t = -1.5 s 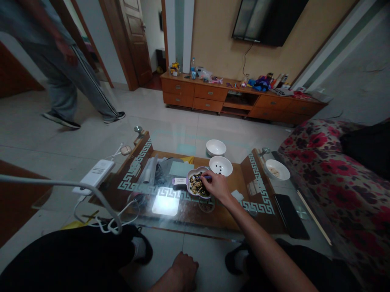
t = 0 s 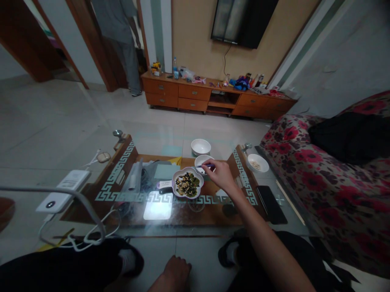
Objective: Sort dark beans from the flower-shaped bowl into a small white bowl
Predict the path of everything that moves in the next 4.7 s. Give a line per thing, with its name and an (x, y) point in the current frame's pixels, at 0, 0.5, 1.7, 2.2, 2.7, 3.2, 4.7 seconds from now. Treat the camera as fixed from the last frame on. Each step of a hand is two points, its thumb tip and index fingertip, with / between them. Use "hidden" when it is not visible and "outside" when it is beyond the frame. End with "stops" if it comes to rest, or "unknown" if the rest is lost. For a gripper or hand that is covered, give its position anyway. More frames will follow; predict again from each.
purple tweezers: (207, 165) (192, 177) (199, 168) (211, 162) (190, 181) stops
left hand: outside/(187, 273) outside/(187, 274) outside/(187, 274) outside/(187, 274) (188, 291)/(186, 275) (187, 289)/(186, 275) (183, 281)/(185, 274)
right hand: (203, 166)/(201, 167) (189, 178)/(187, 177) (197, 168)/(195, 168) (208, 161)/(206, 160) (186, 183)/(183, 183) stops

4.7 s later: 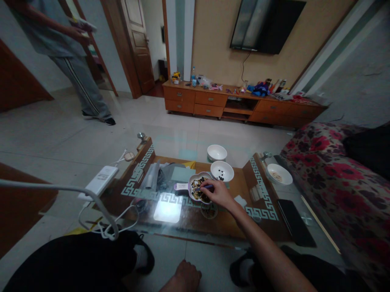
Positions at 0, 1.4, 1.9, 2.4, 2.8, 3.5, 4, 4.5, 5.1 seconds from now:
purple tweezers: (206, 187) (205, 189) (227, 170) (229, 169) (216, 178) (214, 182) (219, 175) (227, 169) (212, 181)
right hand: (202, 188)/(200, 188) (201, 191)/(197, 192) (222, 169)/(219, 171) (226, 168)/(224, 170) (213, 180)/(211, 180) (211, 183)/(208, 183) (216, 175)/(213, 177) (223, 170)/(220, 170) (208, 182)/(206, 182)

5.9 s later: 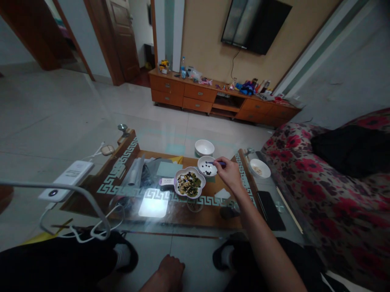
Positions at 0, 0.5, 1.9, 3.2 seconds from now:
purple tweezers: (218, 163) (199, 174) (199, 174) (201, 172)
right hand: (214, 163)/(212, 164) (195, 174)/(193, 175) (197, 175)/(195, 175) (199, 174)/(197, 175)

